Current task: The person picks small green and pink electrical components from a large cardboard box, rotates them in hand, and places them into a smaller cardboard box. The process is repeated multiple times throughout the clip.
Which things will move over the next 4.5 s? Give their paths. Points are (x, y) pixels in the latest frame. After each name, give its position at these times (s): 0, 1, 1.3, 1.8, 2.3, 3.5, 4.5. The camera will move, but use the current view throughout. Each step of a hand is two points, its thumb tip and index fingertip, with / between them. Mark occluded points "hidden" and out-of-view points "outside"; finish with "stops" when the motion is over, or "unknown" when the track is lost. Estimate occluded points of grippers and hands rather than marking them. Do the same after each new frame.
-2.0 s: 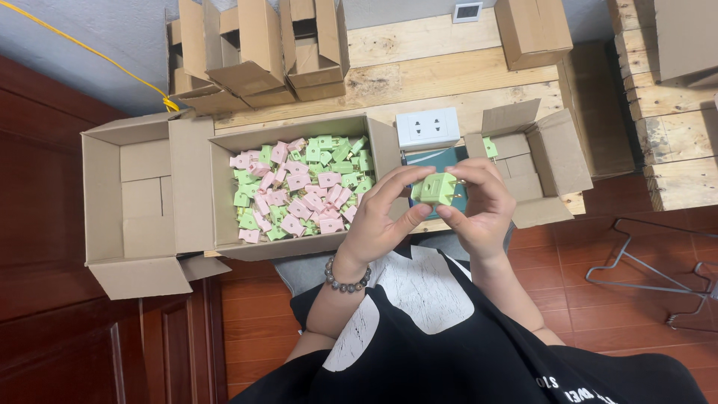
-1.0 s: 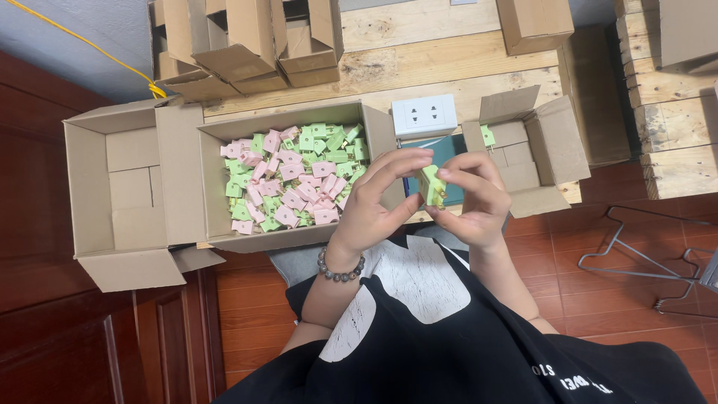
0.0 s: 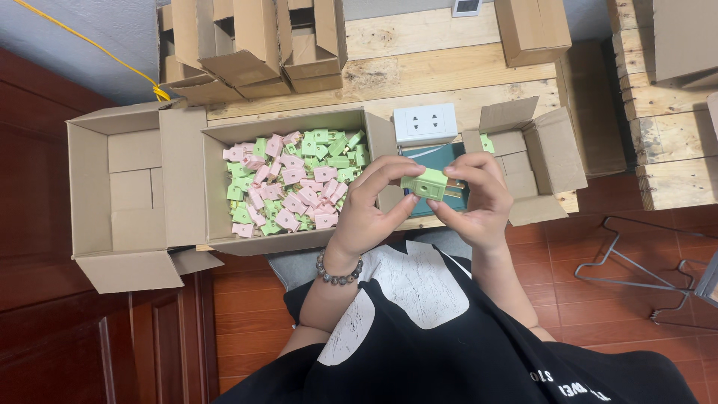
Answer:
green electrical plug: (427, 184) (412, 162) (400, 136) hidden hidden hidden hidden
left hand: (417, 194)/(422, 169) (408, 177)/(410, 147) (401, 149)/(397, 128) (408, 117)/(407, 116) (413, 109)/(414, 115) (408, 125)/(409, 117) (432, 110)/(443, 111)
right hand: (429, 197)/(447, 168) (413, 174)/(421, 149) (407, 157)/(416, 132) (400, 160)/(416, 133) (399, 159)/(413, 133) (402, 163)/(416, 130) (405, 161)/(416, 131)

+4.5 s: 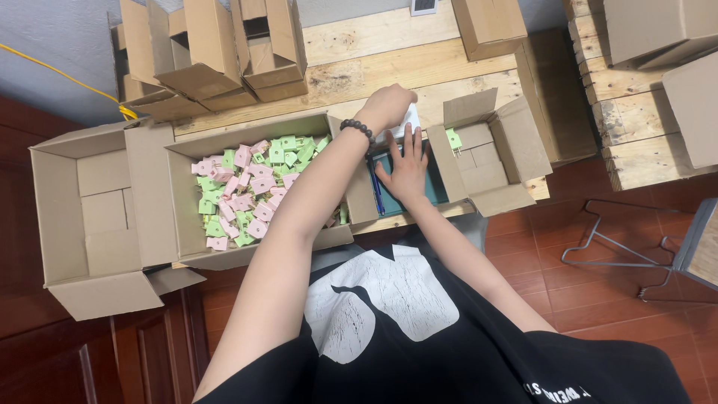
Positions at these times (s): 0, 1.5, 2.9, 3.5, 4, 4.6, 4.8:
green electrical plug: hidden (409, 87) (459, 121) (448, 139) stops
green electrical plug: hidden hidden hidden hidden hidden (327, 159) (357, 183)
left hand: (400, 109)/(411, 109) (416, 121)/(404, 106) (325, 205)/(325, 191) (281, 171)/(282, 162) (311, 154)/(311, 143) (326, 153)/(318, 144) (339, 172)/(346, 169)
right hand: (378, 162)/(386, 131) (379, 165)/(393, 136) (468, 135)/(468, 136) (461, 138)/(479, 129) (473, 174)/(473, 167) (347, 191)/(371, 137) (357, 198)/(369, 164)

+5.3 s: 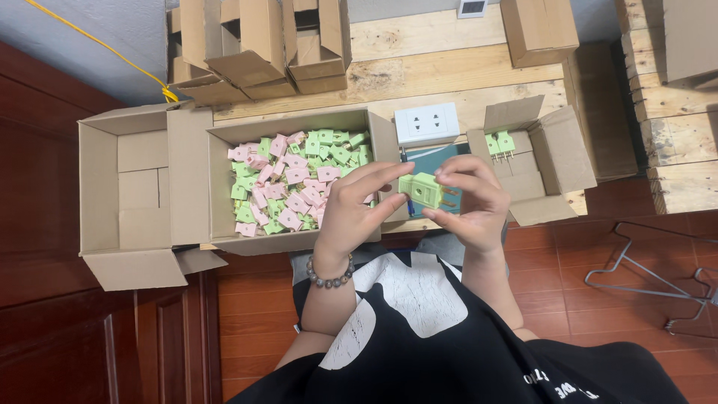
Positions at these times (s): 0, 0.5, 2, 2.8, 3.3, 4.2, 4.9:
left hand: (406, 194)/(412, 165) (420, 210)/(414, 186) (418, 198)/(412, 171) (421, 211)/(406, 184) (414, 195)/(419, 173) (411, 190)/(417, 178) (428, 209)/(430, 184)
right hand: (420, 209)/(438, 177) (443, 194)/(438, 172) (435, 205)/(442, 160) (436, 200)/(434, 188) (408, 218)/(414, 199) (431, 201)/(440, 184) (441, 190)/(428, 170)

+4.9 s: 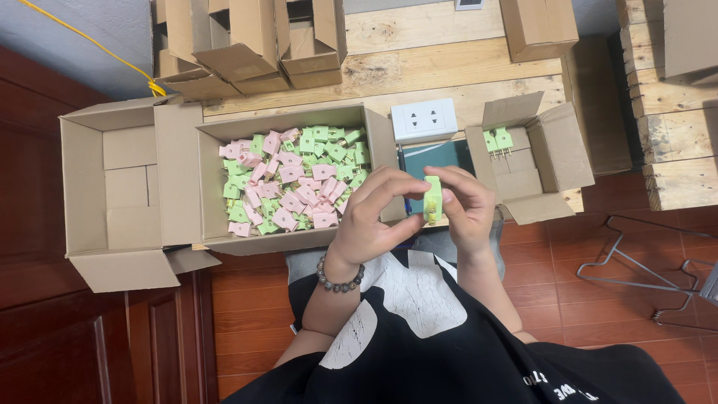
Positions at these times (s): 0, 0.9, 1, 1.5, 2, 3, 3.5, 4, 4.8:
green electrical plug: (433, 199) (413, 203) (415, 204) (422, 196) (417, 205) (416, 211) (421, 201) (416, 196) (427, 211)
left hand: (427, 211)/(430, 186) (426, 221)/(419, 184) (429, 226)/(417, 187) (425, 212)/(427, 178) (429, 216)/(420, 186) (428, 224)/(418, 199) (421, 212)/(428, 184) (418, 214)/(418, 206) (429, 225)/(421, 191)
right hand: (441, 190)/(427, 169) (424, 224)/(431, 181) (426, 230)/(433, 184) (425, 210)/(438, 182) (429, 207)/(428, 182) (433, 221)/(429, 205) (439, 215)/(441, 184) (425, 211)/(432, 199) (408, 215)/(432, 172)

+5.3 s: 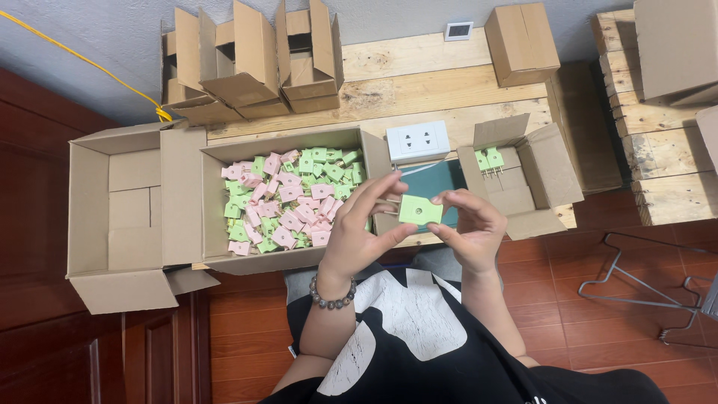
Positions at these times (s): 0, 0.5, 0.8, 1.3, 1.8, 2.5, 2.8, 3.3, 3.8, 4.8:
green electrical plug: (420, 211) (421, 207) (419, 204) (404, 124) hidden hidden hidden hidden hidden hidden
left hand: (416, 229)/(398, 175) (410, 221)/(409, 193) (416, 218)/(415, 186) (406, 137)/(403, 120) (411, 142)/(406, 132) (411, 138)/(412, 140) (411, 145)/(412, 141) (405, 140)/(406, 139) (406, 141)/(407, 143) (435, 129)/(436, 134)
right hand: (426, 224)/(445, 195) (432, 215)/(440, 203) (433, 198)/(429, 183) (399, 179)/(413, 150) (400, 174)/(412, 149) (401, 176)/(412, 154) stops

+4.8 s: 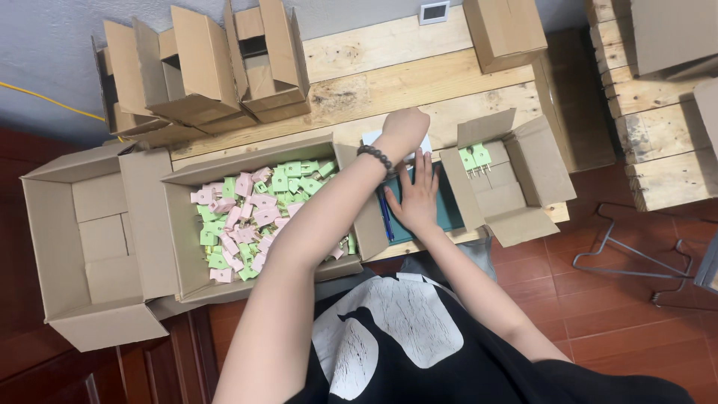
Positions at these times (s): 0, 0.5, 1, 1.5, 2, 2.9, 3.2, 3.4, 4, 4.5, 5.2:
green electrical plug: hidden (412, 137) (404, 165) (391, 204) (455, 202) (493, 150) (490, 160) stops
green electrical plug: hidden hidden hidden hidden hidden hidden hidden hidden hidden (304, 194) (395, 274)
left hand: (415, 130)/(417, 135) (409, 147)/(411, 132) (409, 137)/(408, 130) (406, 218)/(401, 183) (396, 241)/(392, 203) (331, 258)/(333, 237) (287, 255)/(287, 235) (271, 239)/(269, 221) (289, 183)/(270, 174) (312, 212)/(297, 181) (378, 301)/(368, 267)
right hand: (385, 188)/(398, 161) (384, 189)/(397, 161) (382, 192)/(396, 164) (389, 213)/(395, 188) (457, 204)/(462, 184) (492, 163)/(494, 151) (491, 169)/(497, 152) (489, 190)/(490, 183) (452, 207)/(465, 194) (435, 209)/(441, 187) (398, 292)/(406, 244)

